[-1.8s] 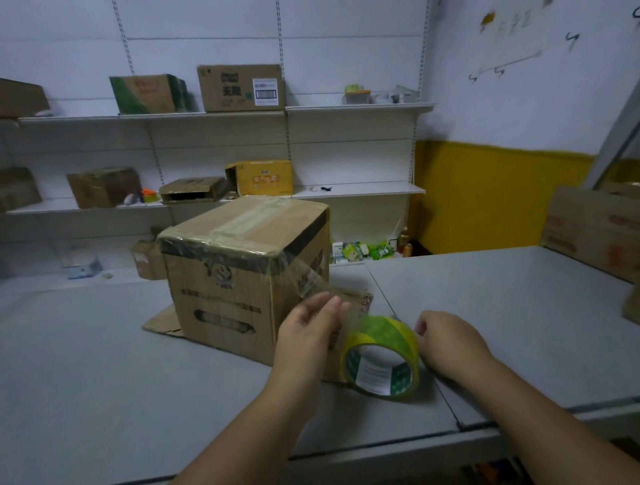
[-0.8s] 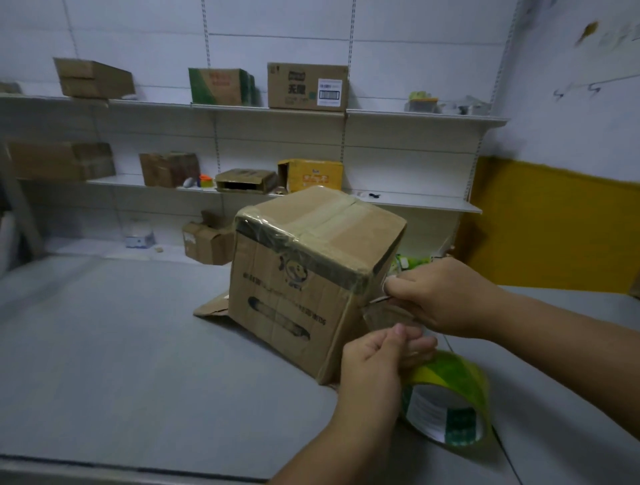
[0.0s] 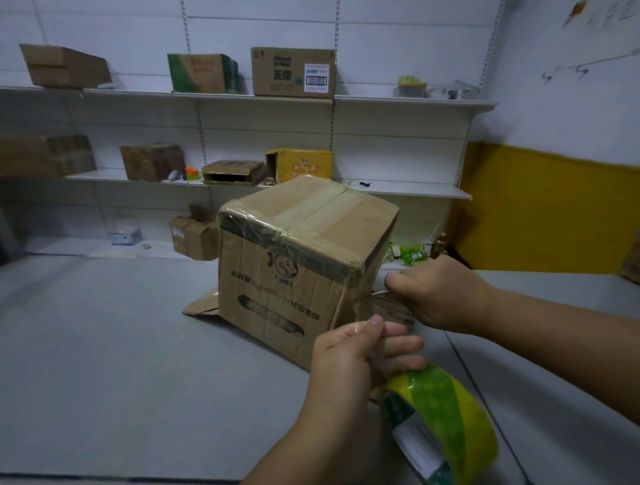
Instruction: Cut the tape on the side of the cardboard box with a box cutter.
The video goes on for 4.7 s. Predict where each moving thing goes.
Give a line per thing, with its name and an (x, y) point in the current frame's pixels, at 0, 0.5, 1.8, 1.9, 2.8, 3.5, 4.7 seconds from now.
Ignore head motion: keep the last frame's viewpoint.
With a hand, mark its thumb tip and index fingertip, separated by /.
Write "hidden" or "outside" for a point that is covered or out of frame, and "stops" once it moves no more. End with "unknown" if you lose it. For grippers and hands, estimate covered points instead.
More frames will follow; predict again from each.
brown cardboard box with black band: (300, 268) (296, 271) (325, 264) (337, 263) (342, 285) (315, 302) (321, 296)
yellow-green tape roll: (438, 428) (429, 423) (390, 437) (395, 448) outside outside outside
slim box cutter: (388, 290) (405, 214) (385, 207) (372, 204) (417, 244) (359, 247) hidden
left hand: (387, 319)/(412, 339) (382, 340)/(407, 358) (374, 346)/(392, 364) (376, 350)/(397, 374) (352, 350)/(376, 373) (338, 361)/(366, 382) (362, 398)/(348, 353)
right hand: (394, 292)/(394, 288) (378, 212)/(372, 215) (356, 223)/(371, 222) (352, 229)/(371, 224) (396, 267)/(384, 223) (324, 265)/(341, 227) (358, 427)/(372, 450)

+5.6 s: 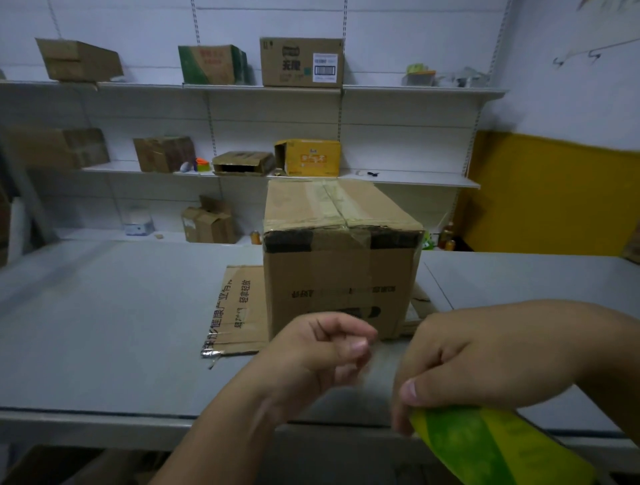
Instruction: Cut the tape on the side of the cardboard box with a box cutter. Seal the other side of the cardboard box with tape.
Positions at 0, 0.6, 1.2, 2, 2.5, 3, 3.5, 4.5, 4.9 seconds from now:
brown cardboard box with black band: (340, 260) (340, 260) (340, 260) (343, 253) (328, 260) (304, 264) (278, 268) (274, 264) (274, 264)
yellow-green tape roll: (495, 450) (499, 299) (501, 220) (450, 233) (445, 245) (419, 261) (404, 301) (399, 321) (422, 330)
slim box cutter: hidden (506, 354) (506, 354) (506, 354) (506, 354) (506, 354) (506, 354) (484, 309) (393, 247)
left hand: (373, 352)/(377, 345) (230, 212)/(237, 206) (250, 217)/(252, 211) (265, 220)/(270, 221) (307, 229)/(304, 215) (367, 228)/(344, 222) (322, 236)/(313, 212) (384, 292)/(376, 280) (401, 287)/(411, 279)

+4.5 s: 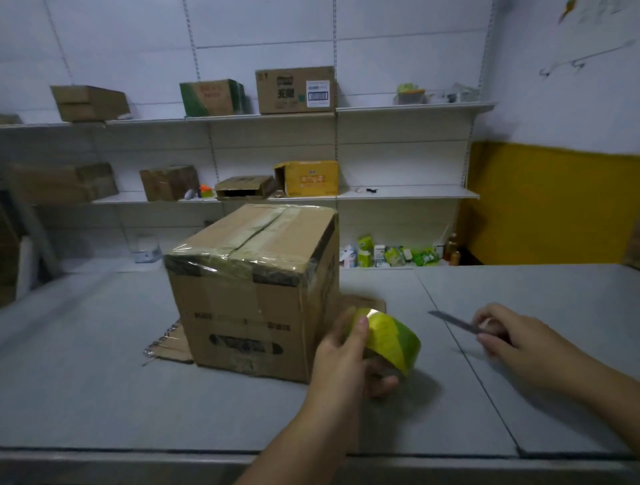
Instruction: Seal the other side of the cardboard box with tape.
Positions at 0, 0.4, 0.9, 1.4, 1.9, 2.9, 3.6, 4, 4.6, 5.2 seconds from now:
yellow-green tape roll: (385, 343) (407, 353) (412, 367) (413, 382) (386, 396) (379, 410) (394, 415) (392, 419) (283, 397) (285, 400)
slim box cutter: (470, 327) (363, 273) (345, 287) (344, 288) (374, 286) (301, 258) (365, 249) (387, 295) (360, 385) (437, 353)
left hand: (368, 315)/(362, 303) (384, 310)/(395, 300) (387, 312)/(412, 304) (376, 319)/(412, 313) (378, 324)/(392, 332) (376, 350)/(395, 352) (374, 367)/(389, 344) (405, 376)/(405, 353) (322, 423)/(328, 389) (319, 445)/(330, 416)
right hand: (475, 336)/(473, 335) (368, 277)/(369, 284) (361, 280)/(357, 276) (350, 282)/(354, 280) (385, 288)/(401, 291) (293, 275)/(280, 237) (337, 259)/(341, 259) (364, 319)/(370, 321) (347, 401)/(379, 410) (450, 350)/(447, 351)

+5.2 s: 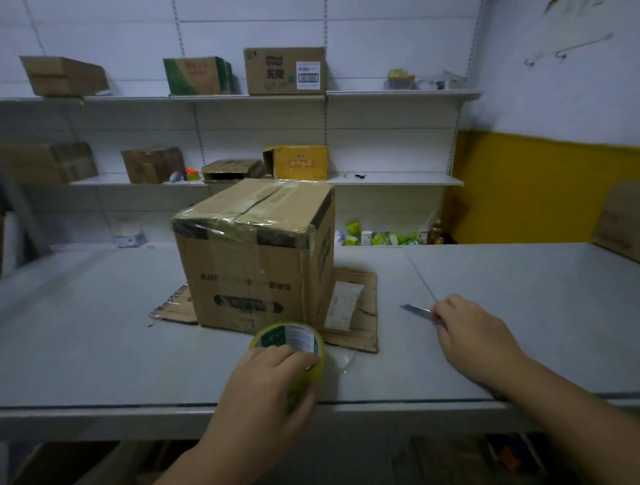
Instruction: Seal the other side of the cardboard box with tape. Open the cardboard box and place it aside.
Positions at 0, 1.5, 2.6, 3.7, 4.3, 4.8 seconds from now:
brown cardboard box with black band: (260, 255) (258, 242) (277, 249) (263, 245) (244, 135) (278, 190)
left hand: (320, 392)/(329, 368) (234, 185)/(240, 194) (264, 174)/(270, 162) (191, 180)/(210, 177) (181, 173)/(181, 135) (215, 195)/(240, 203)
right hand: (436, 315)/(433, 317) (247, 231)/(245, 192) (282, 178)/(289, 172) (317, 160)/(302, 160) (319, 152)/(304, 134) (351, 196)/(324, 201)

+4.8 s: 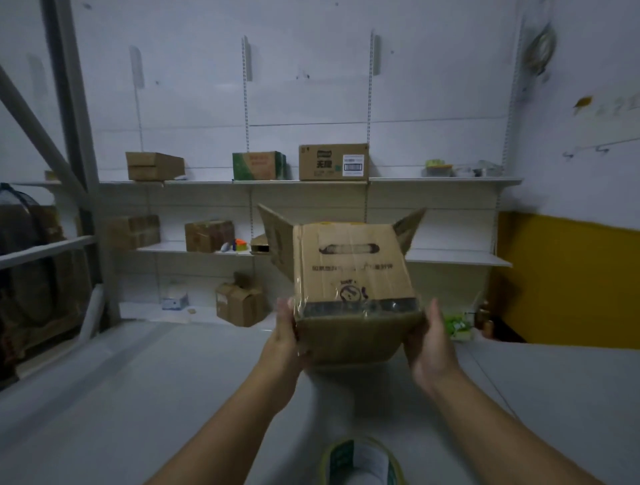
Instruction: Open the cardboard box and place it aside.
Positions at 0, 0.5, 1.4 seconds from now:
brown cardboard box with black band: (350, 290) (355, 307) outside
left hand: (294, 294)/(310, 297) (335, 355)/(315, 317) outside/(610, 317)
right hand: (421, 298)/(391, 300) (383, 362)/(405, 312) outside

